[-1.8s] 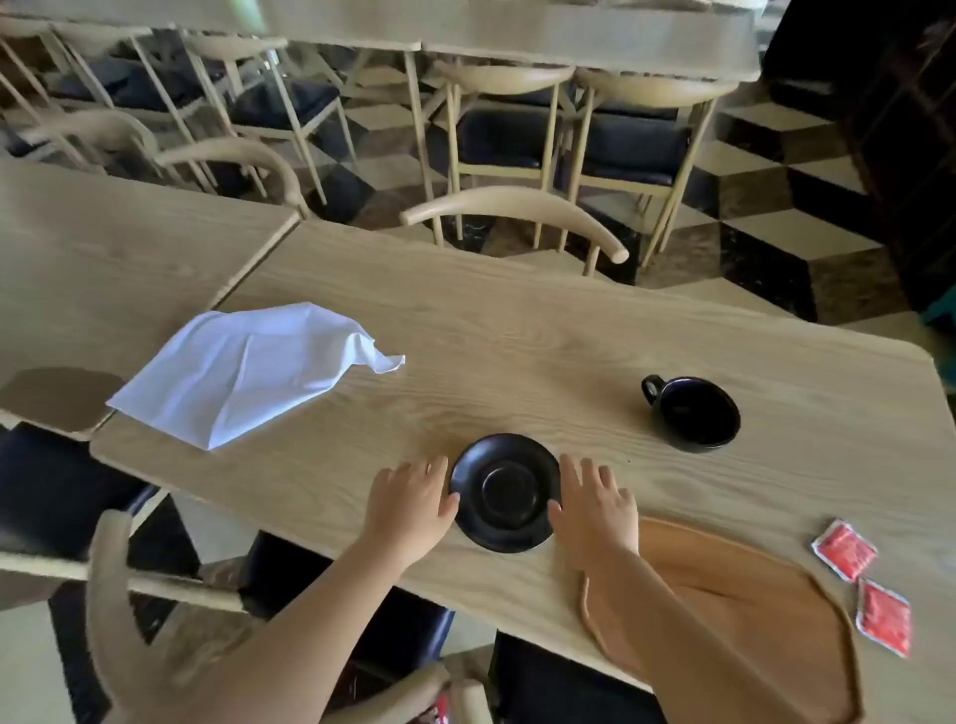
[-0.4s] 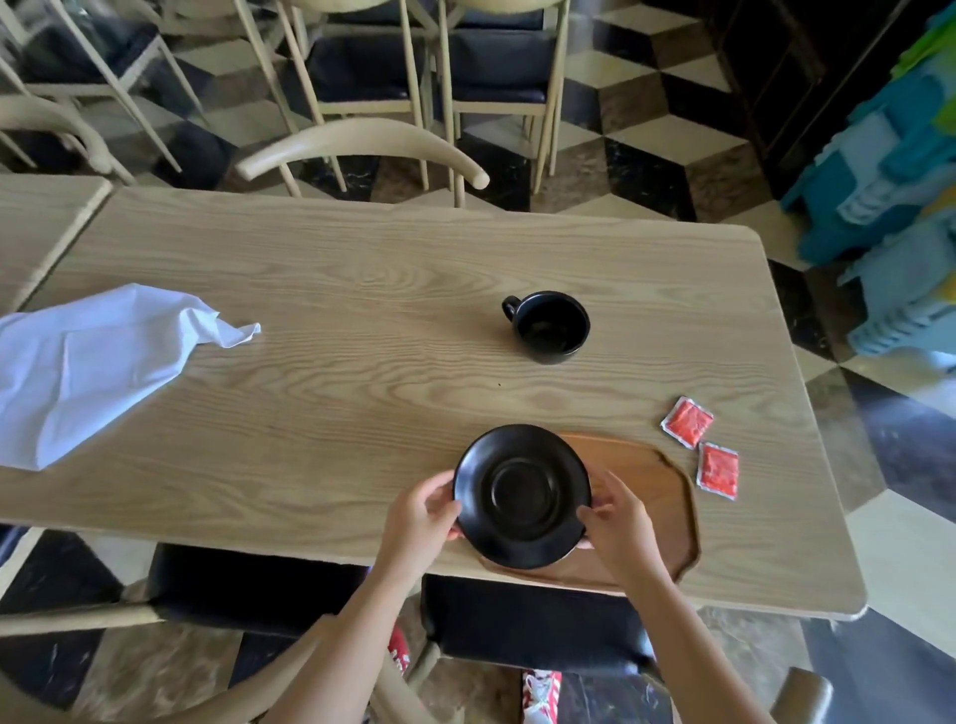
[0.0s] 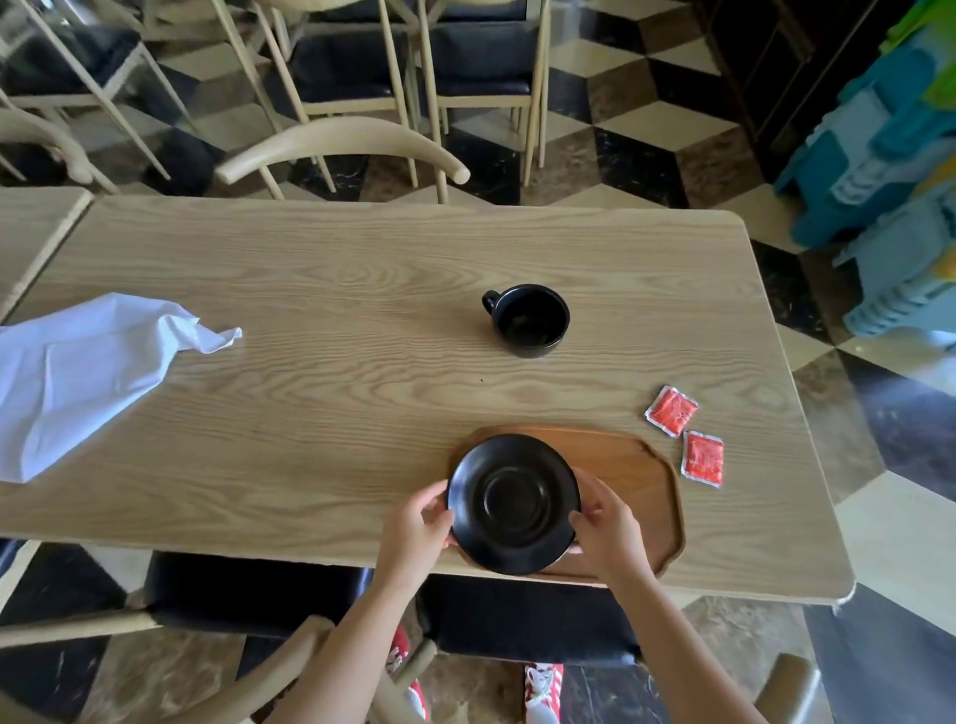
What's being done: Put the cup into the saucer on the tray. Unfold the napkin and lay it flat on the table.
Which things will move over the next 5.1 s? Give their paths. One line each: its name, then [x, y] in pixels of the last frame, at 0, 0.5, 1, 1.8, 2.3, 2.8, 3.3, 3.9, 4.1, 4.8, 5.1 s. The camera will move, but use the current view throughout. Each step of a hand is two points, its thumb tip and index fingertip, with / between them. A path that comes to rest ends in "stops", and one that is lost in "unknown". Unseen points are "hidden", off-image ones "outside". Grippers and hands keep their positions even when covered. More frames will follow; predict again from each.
black saucer: [514, 503] [502, 493] [474, 516] stops
black cup: [530, 319] [530, 319] [530, 319] [530, 319] [517, 359] [510, 449] [503, 486] [503, 487] [513, 470] stops
left hand: [449, 512]/[447, 482] [439, 502]/[437, 472] [460, 382]/[472, 350] [475, 369]/[467, 322] [476, 361]/[475, 350] [466, 462]/[463, 443] [460, 497]/[457, 476] [459, 499]/[455, 468] [450, 495]/[440, 452] [110, 617]/[116, 592] outside
right hand: [574, 517]/[565, 469] [563, 503]/[555, 461] [566, 388]/[560, 349] [557, 376]/[557, 342] [552, 367]/[545, 339] [549, 451]/[540, 423] [537, 486]/[533, 455] [543, 485]/[536, 459] [549, 473]/[549, 457] [209, 555]/[197, 497] outside

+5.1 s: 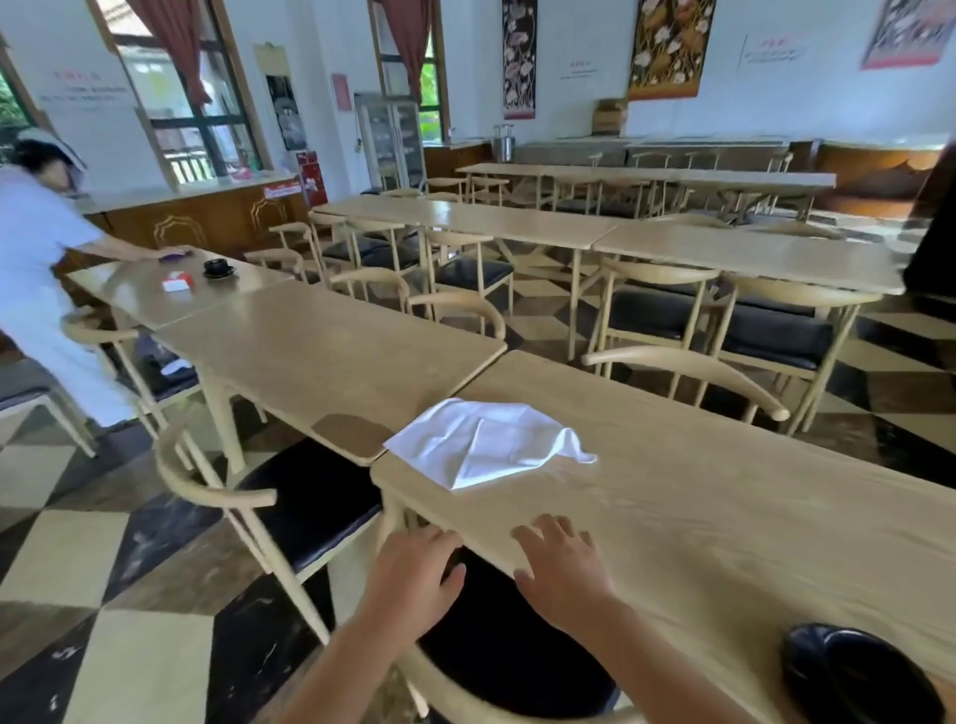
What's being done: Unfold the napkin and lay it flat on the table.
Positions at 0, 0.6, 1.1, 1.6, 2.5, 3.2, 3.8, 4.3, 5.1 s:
white cloth napkin: [482, 440] [482, 440] [482, 440] [482, 440] [511, 436] [547, 406] [566, 386] [558, 474] [557, 485]
left hand: [466, 557]/[465, 547] [408, 517]/[412, 514] [414, 493]/[425, 475] [432, 491]/[452, 470] [448, 402]/[441, 406] [495, 288]/[500, 295] [475, 374]/[480, 383] [461, 489]/[458, 500] [453, 512]/[449, 516]
right hand: [517, 563]/[511, 525] [471, 534]/[468, 511] [467, 497]/[454, 468] [467, 508]/[466, 492] [577, 431]/[571, 426] [643, 319]/[642, 320] [630, 407]/[629, 418] [606, 592]/[600, 580] [591, 607]/[591, 605]

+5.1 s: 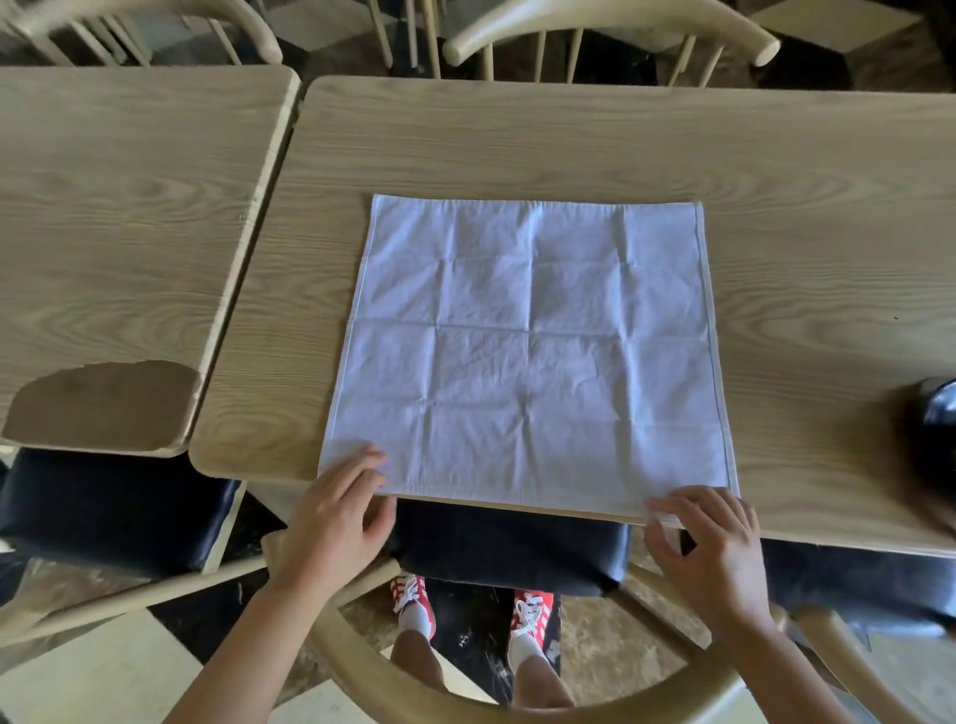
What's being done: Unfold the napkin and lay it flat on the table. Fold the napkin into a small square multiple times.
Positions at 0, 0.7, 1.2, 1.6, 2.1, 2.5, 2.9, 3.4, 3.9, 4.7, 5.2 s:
white cloth napkin: [529, 346] [525, 351] [525, 351] [525, 351] [525, 351] [525, 351] [525, 351] [525, 351] [525, 363] [523, 396] [536, 416]
left hand: [389, 491]/[381, 490] [434, 418]/[423, 364] [532, 357]/[539, 307] [449, 337]/[437, 289] [521, 277]/[527, 234] [454, 255]/[444, 212] [429, 252]/[416, 207] [408, 522]/[414, 445] [388, 486]/[399, 459] [370, 505]/[340, 527] [380, 345]/[395, 345]
right hand: [663, 518]/[656, 509] [634, 438]/[661, 387] [560, 342]/[575, 287] [638, 339]/[659, 292] [535, 273]/[539, 229] [629, 254]/[650, 212] [646, 253]/[671, 208] [641, 519]/[640, 448] [661, 527]/[656, 471] [709, 534]/[682, 531] [716, 370]/[692, 361]

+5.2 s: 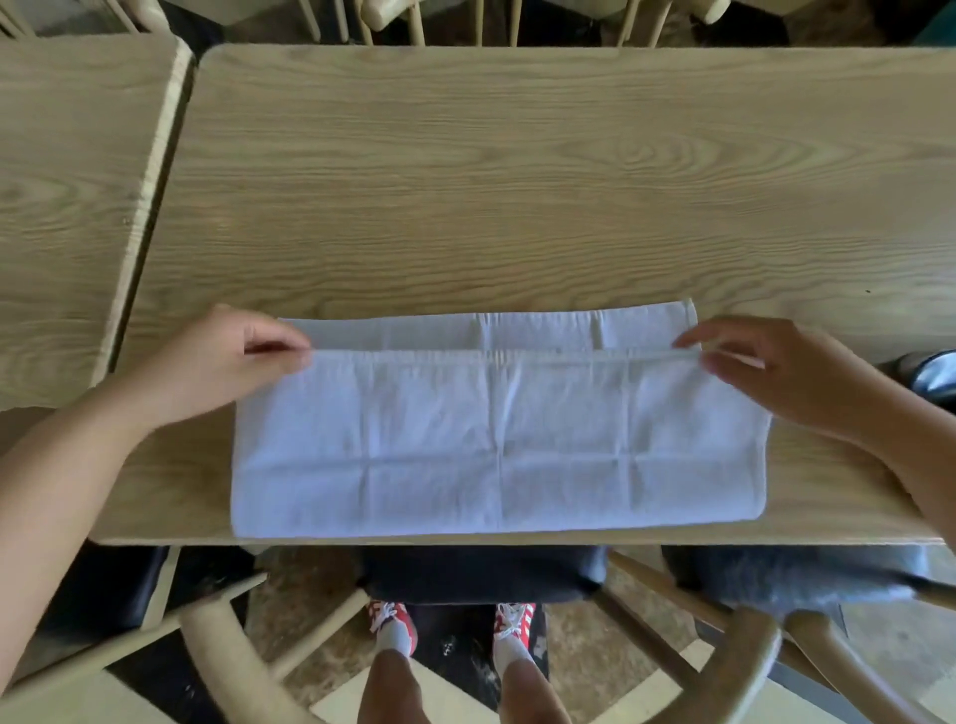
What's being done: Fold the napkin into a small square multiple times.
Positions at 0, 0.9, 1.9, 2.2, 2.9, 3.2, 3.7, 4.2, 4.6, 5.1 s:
white cloth napkin: [499, 425] [496, 411] [495, 353] [495, 353] [495, 353] [495, 353] [495, 353] [495, 353] [495, 353] [487, 354]
left hand: [309, 360]/[324, 358] [307, 320]/[314, 320] [412, 270]/[400, 210] [479, 329]/[475, 284] [492, 374]/[497, 313] [460, 402]/[427, 340] [343, 425]/[290, 372] [350, 425]/[283, 382] [555, 447]/[519, 382] [545, 427]/[493, 367]
right hand: [695, 360]/[668, 352] [653, 308]/[652, 310] [545, 271]/[551, 206] [509, 316]/[510, 266] [534, 366]/[549, 309] [552, 398]/[571, 338] [636, 393]/[661, 337] [657, 395]/[695, 337] [680, 397]/[720, 375] [672, 340]/[651, 319]

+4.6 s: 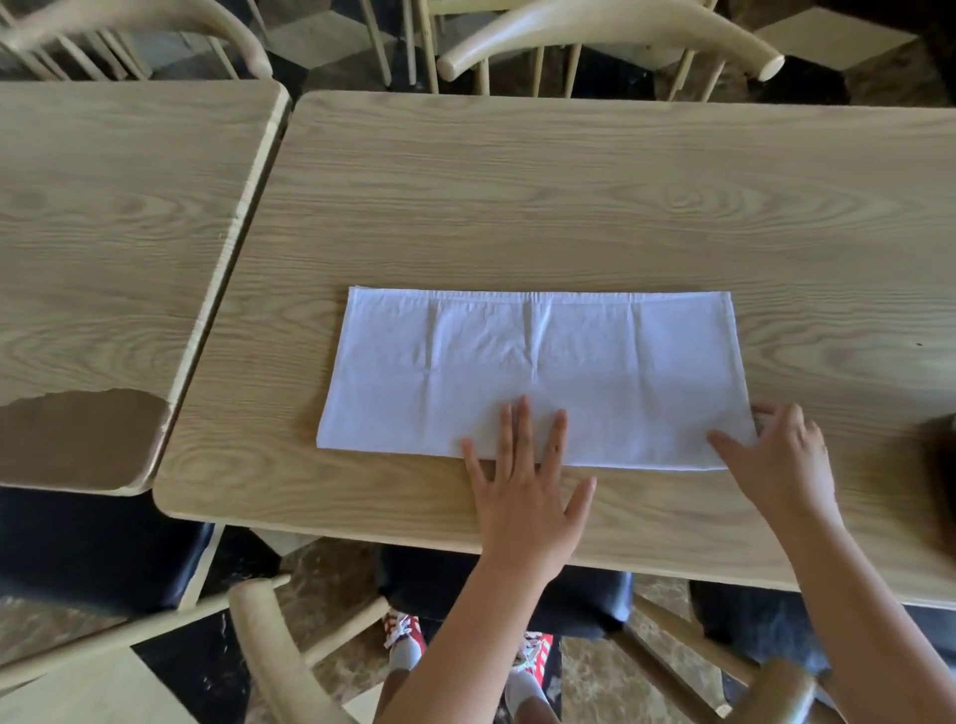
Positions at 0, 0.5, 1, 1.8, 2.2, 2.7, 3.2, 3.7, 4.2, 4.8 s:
white cloth napkin: [535, 378] [526, 376] [481, 373] [438, 379] [437, 379] [573, 440] stops
left hand: [587, 470]/[556, 404] [580, 448]/[533, 388] [531, 293]/[531, 293] [340, 330]/[338, 338] [342, 337]/[341, 336] [475, 392]/[469, 384] [561, 409]/[570, 364] [556, 420]/[546, 354] [559, 418]/[546, 348] [585, 483]/[593, 424]
right hand: [715, 433]/[757, 415] [709, 376]/[688, 354] [522, 371]/[514, 344] [311, 391]/[325, 378] [525, 356]/[520, 363] [676, 418]/[682, 422] [578, 401]/[596, 350] [625, 372]/[667, 323] [623, 474]/[656, 418] [652, 494]/[674, 437]

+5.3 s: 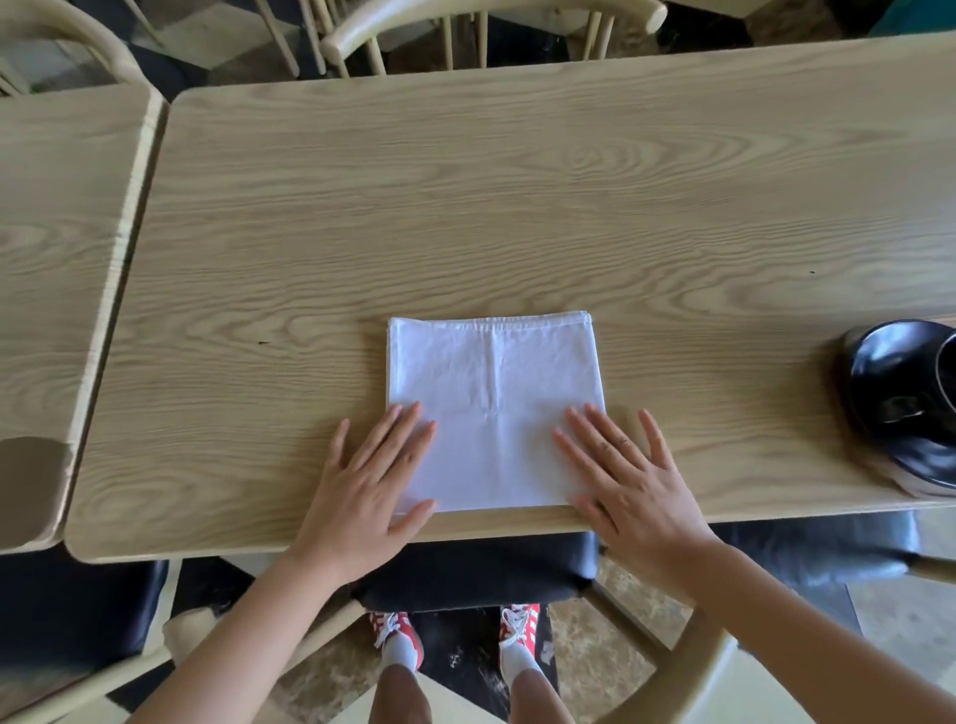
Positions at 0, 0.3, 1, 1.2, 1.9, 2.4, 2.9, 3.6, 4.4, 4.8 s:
white cloth napkin: [496, 412] [496, 412] [496, 457] [492, 413] [488, 401] [488, 401] [493, 409] [486, 447] [480, 438] [484, 420]
left hand: [436, 493]/[428, 423] [413, 545]/[410, 449] [375, 500]/[398, 487] [381, 457]/[375, 461] [375, 418]/[351, 392] [481, 414]/[469, 366] [446, 421]/[443, 365] [520, 471]/[555, 401] [442, 485]/[459, 449] [425, 466]/[442, 443]
right hand: [569, 490]/[558, 426] [572, 529]/[561, 443] [594, 490]/[582, 459] [600, 439]/[607, 458] [593, 390]/[608, 383] [495, 413]/[491, 358] [543, 420]/[552, 357] [544, 563]/[504, 530] [530, 500]/[515, 490] [539, 459]/[517, 434]

